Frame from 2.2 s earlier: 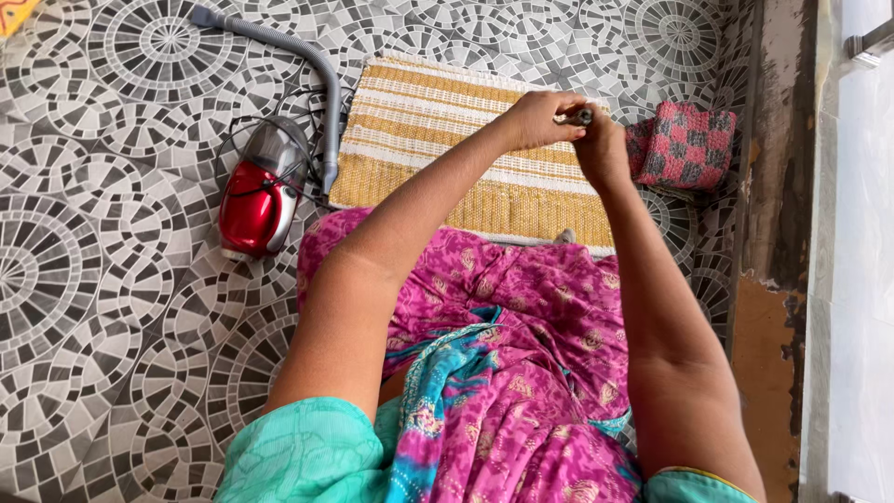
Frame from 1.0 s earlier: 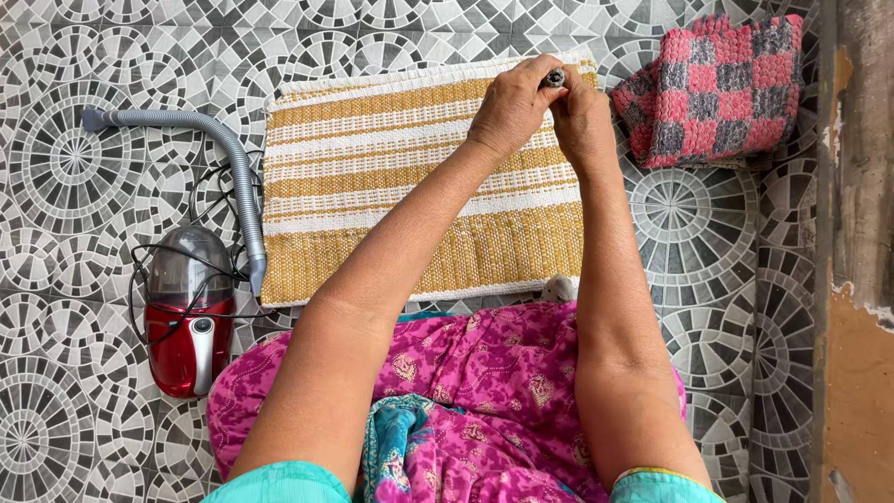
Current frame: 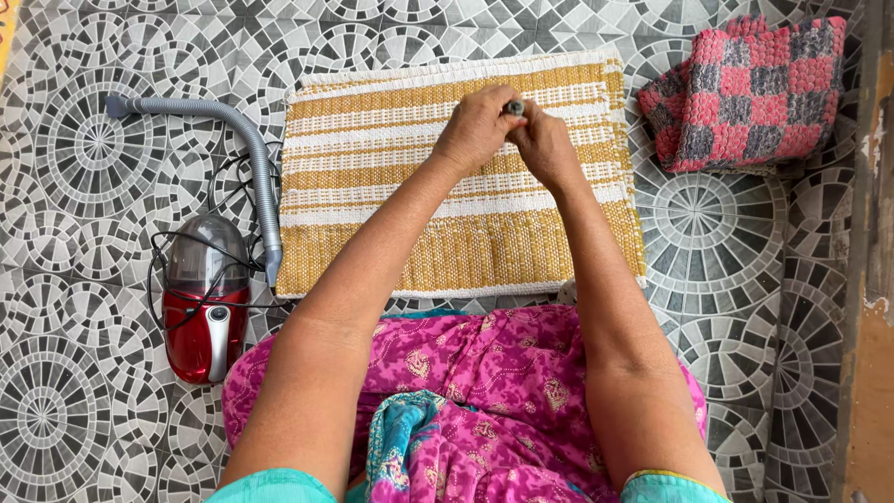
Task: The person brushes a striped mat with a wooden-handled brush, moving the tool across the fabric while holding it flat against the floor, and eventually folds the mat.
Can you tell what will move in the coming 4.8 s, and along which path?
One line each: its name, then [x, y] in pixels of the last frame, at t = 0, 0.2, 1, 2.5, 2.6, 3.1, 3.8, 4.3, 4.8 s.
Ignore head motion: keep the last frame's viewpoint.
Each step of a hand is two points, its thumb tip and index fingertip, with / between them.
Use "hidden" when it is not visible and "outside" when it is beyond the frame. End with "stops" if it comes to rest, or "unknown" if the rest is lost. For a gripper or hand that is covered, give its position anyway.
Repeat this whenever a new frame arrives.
wooden-handled brush: [514, 108] [509, 104] [434, 56] [326, 50] [326, 59] [323, 85] [371, 92] [417, 74] [482, 48]
left hand: [524, 119]/[513, 113] [521, 111]/[514, 100] [443, 63]/[431, 53] [331, 55]/[323, 43] [329, 63]/[320, 48] [328, 88]/[323, 78] [372, 100]/[362, 86] [416, 81]/[410, 69] [483, 57]/[481, 44]
right hand: [507, 120]/[509, 109] [503, 110]/[507, 97] [434, 70]/[442, 57] [326, 62]/[329, 49] [331, 72]/[334, 50] [315, 102]/[324, 65] [372, 113]/[374, 82] [422, 104]/[428, 89] [485, 63]/[490, 58]

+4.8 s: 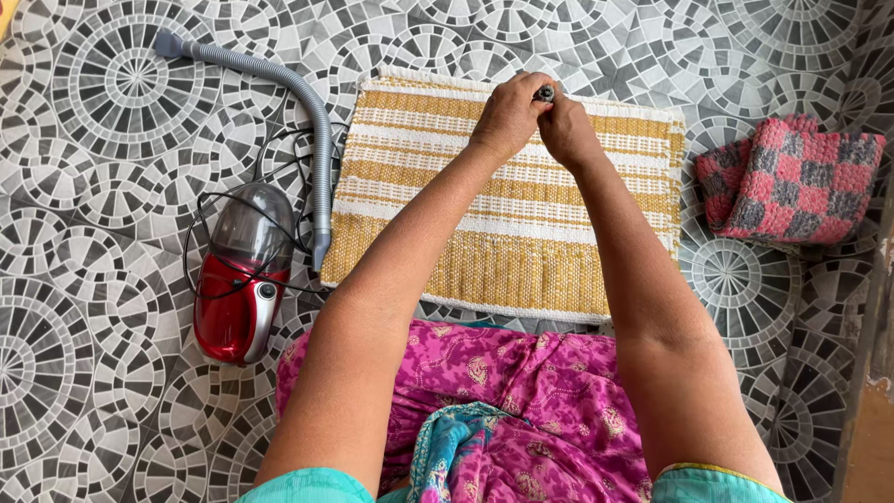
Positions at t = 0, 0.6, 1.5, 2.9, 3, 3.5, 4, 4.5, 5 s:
wooden-handled brush: [543, 95] [600, 114] [685, 123] [701, 136] [685, 147] [641, 155] [622, 141] [578, 135] [547, 123]
left hand: [549, 104]/[548, 93] [609, 122]/[609, 110] [698, 129]/[699, 117] [705, 146]/[710, 137] [695, 156]/[697, 145] [647, 162]/[646, 156] [626, 152]/[628, 142] [582, 145]/[587, 130] [554, 130]/[554, 121]
right hand: [540, 108]/[544, 103] [591, 128]/[597, 120] [673, 142]/[680, 131] [682, 151]/[689, 141] [670, 160]/[675, 151] [626, 167]/[633, 159] [607, 157]/[613, 159] [570, 148]/[574, 148] [542, 135]/[541, 134]

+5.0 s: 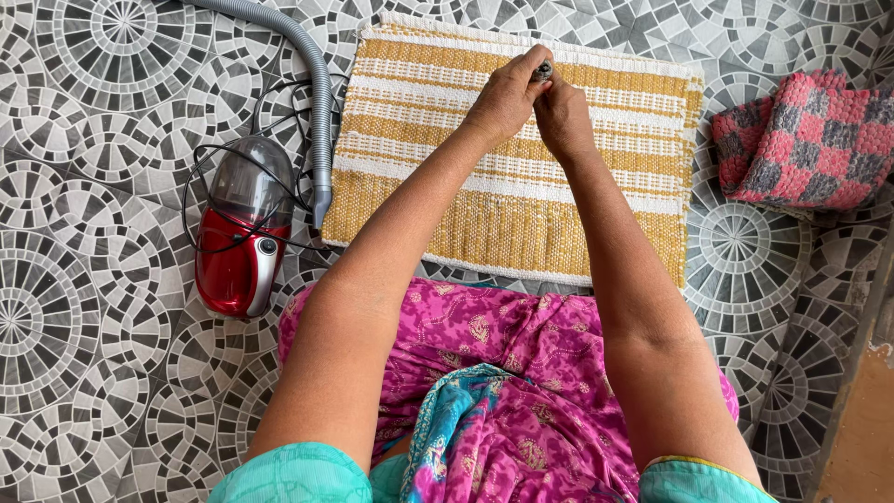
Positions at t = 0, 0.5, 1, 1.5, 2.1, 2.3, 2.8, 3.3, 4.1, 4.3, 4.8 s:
wooden-handled brush: [542, 73] [512, 81] [467, 80] [430, 78] [389, 54] [370, 73] [366, 76] [398, 103] [477, 143] [490, 157] [536, 178]
left hand: [549, 80]/[549, 70] [514, 87]/[519, 71] [472, 90]/[466, 74] [431, 91]/[432, 72] [386, 66]/[383, 33] [372, 80]/[368, 47] [366, 85]/[361, 60] [398, 114]/[393, 93] [476, 155]/[475, 133] [491, 168]/[491, 137] [537, 189]/[538, 175]
right hand: [537, 86]/[537, 85] [504, 88]/[508, 88] [460, 98]/[467, 91] [420, 98]/[428, 95] [383, 74]/[385, 67] [362, 87]/[367, 83] [360, 106]/[366, 88] [399, 117]/[403, 107] [470, 159]/[477, 147] [483, 171]/[490, 156] [527, 192]/[533, 179]

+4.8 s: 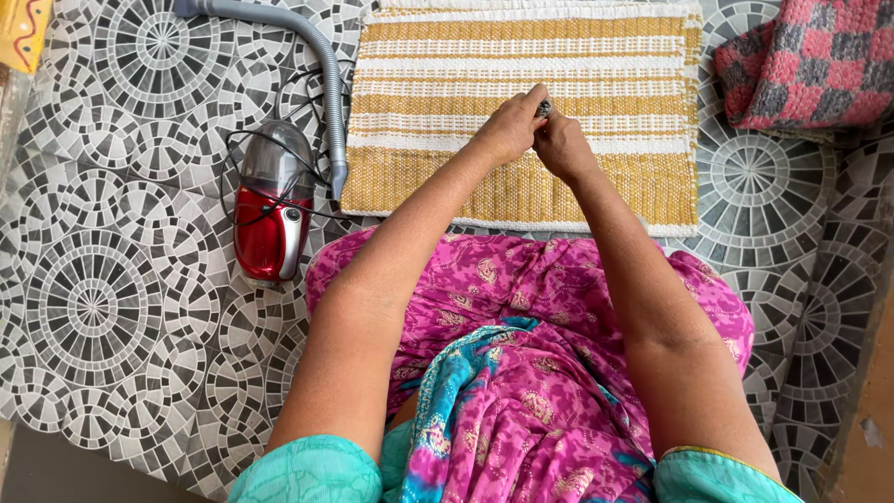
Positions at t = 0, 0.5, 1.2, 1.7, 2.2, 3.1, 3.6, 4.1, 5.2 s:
wooden-handled brush: [542, 109] [597, 114] [634, 115] [675, 87] [716, 86] [777, 94] [738, 118] [691, 139] [644, 99]
left hand: [544, 119]/[543, 105] [597, 124]/[599, 108] [575, 149]/[594, 110] [567, 152]/[588, 99] [632, 122]/[630, 82] [773, 105]/[779, 89] [734, 127]/[736, 112] [686, 149]/[698, 124] [642, 112]/[646, 90]
right hand: [535, 125]/[539, 112] [590, 130]/[595, 120] [640, 114]/[648, 112] [678, 90]/[684, 83] [719, 87]/[729, 80] [762, 104]/[771, 97] [724, 130]/[729, 119] [673, 146]/[682, 138] [637, 122]/[643, 105]

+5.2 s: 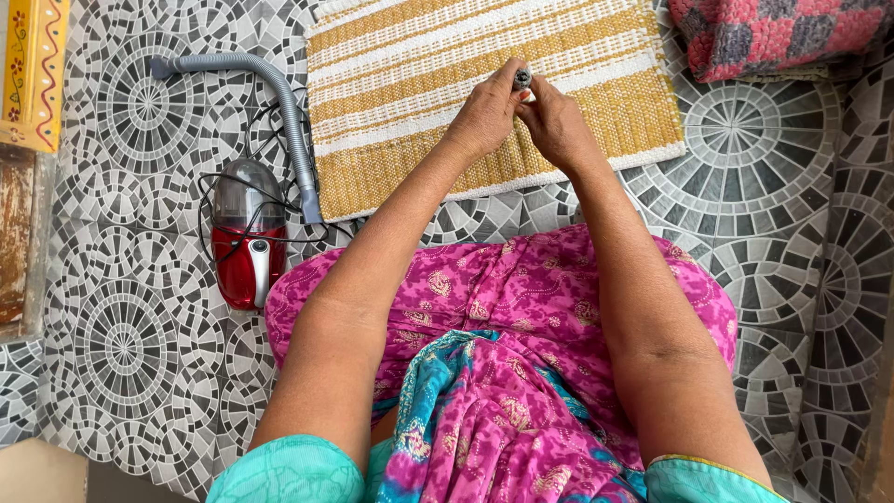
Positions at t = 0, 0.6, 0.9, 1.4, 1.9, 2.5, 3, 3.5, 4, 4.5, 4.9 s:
wooden-handled brush: [521, 81] [478, 105] [465, 110] [422, 87] [388, 88] [353, 116] [354, 117] [386, 123] [441, 113] [486, 94] [541, 72]
left hand: [524, 93]/[523, 71] [478, 116]/[472, 85] [464, 116]/[458, 94] [418, 104]/[412, 91] [383, 102]/[376, 96] [352, 123]/[342, 102] [352, 134]/[342, 116] [377, 142]/[367, 117] [432, 125]/[426, 105] [479, 106]/[475, 82] [526, 92]/[533, 61]
right hand: [518, 105]/[522, 87] [477, 133]/[476, 113] [459, 130]/[465, 105] [417, 113]/[430, 95] [384, 101]/[391, 86] [356, 134]/[364, 128] [362, 143]/[378, 142] [393, 141]/[403, 138] [443, 136]/[456, 132] [485, 110]/[494, 108] [535, 95]/[540, 91]

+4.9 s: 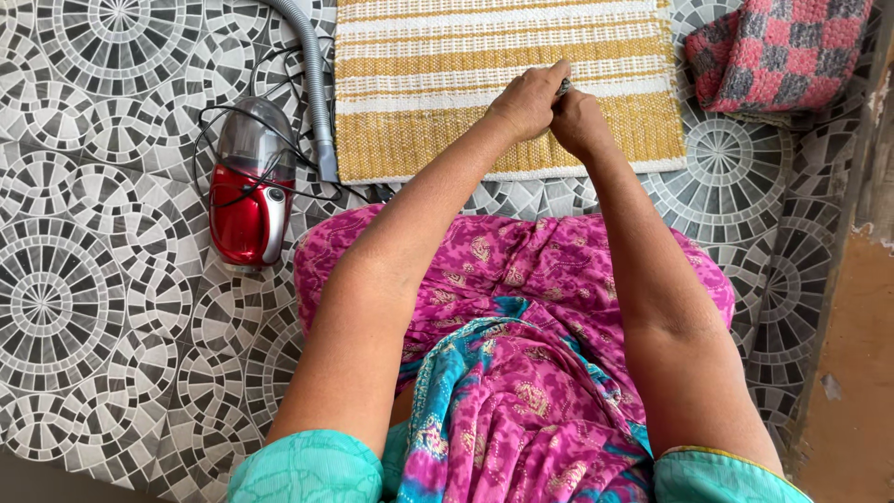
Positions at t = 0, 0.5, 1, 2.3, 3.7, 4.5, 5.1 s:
wooden-handled brush: [563, 88] [622, 80] [682, 75] outside outside outside outside
left hand: [550, 102]/[562, 76] [608, 96]/[620, 75] [667, 86]/[680, 63] outside outside [490, 75]/[489, 16] [453, 72]/[434, 31]
right hand: [551, 107]/[554, 105] [602, 100]/[607, 100] [659, 86]/[668, 79] outside outside outside outside

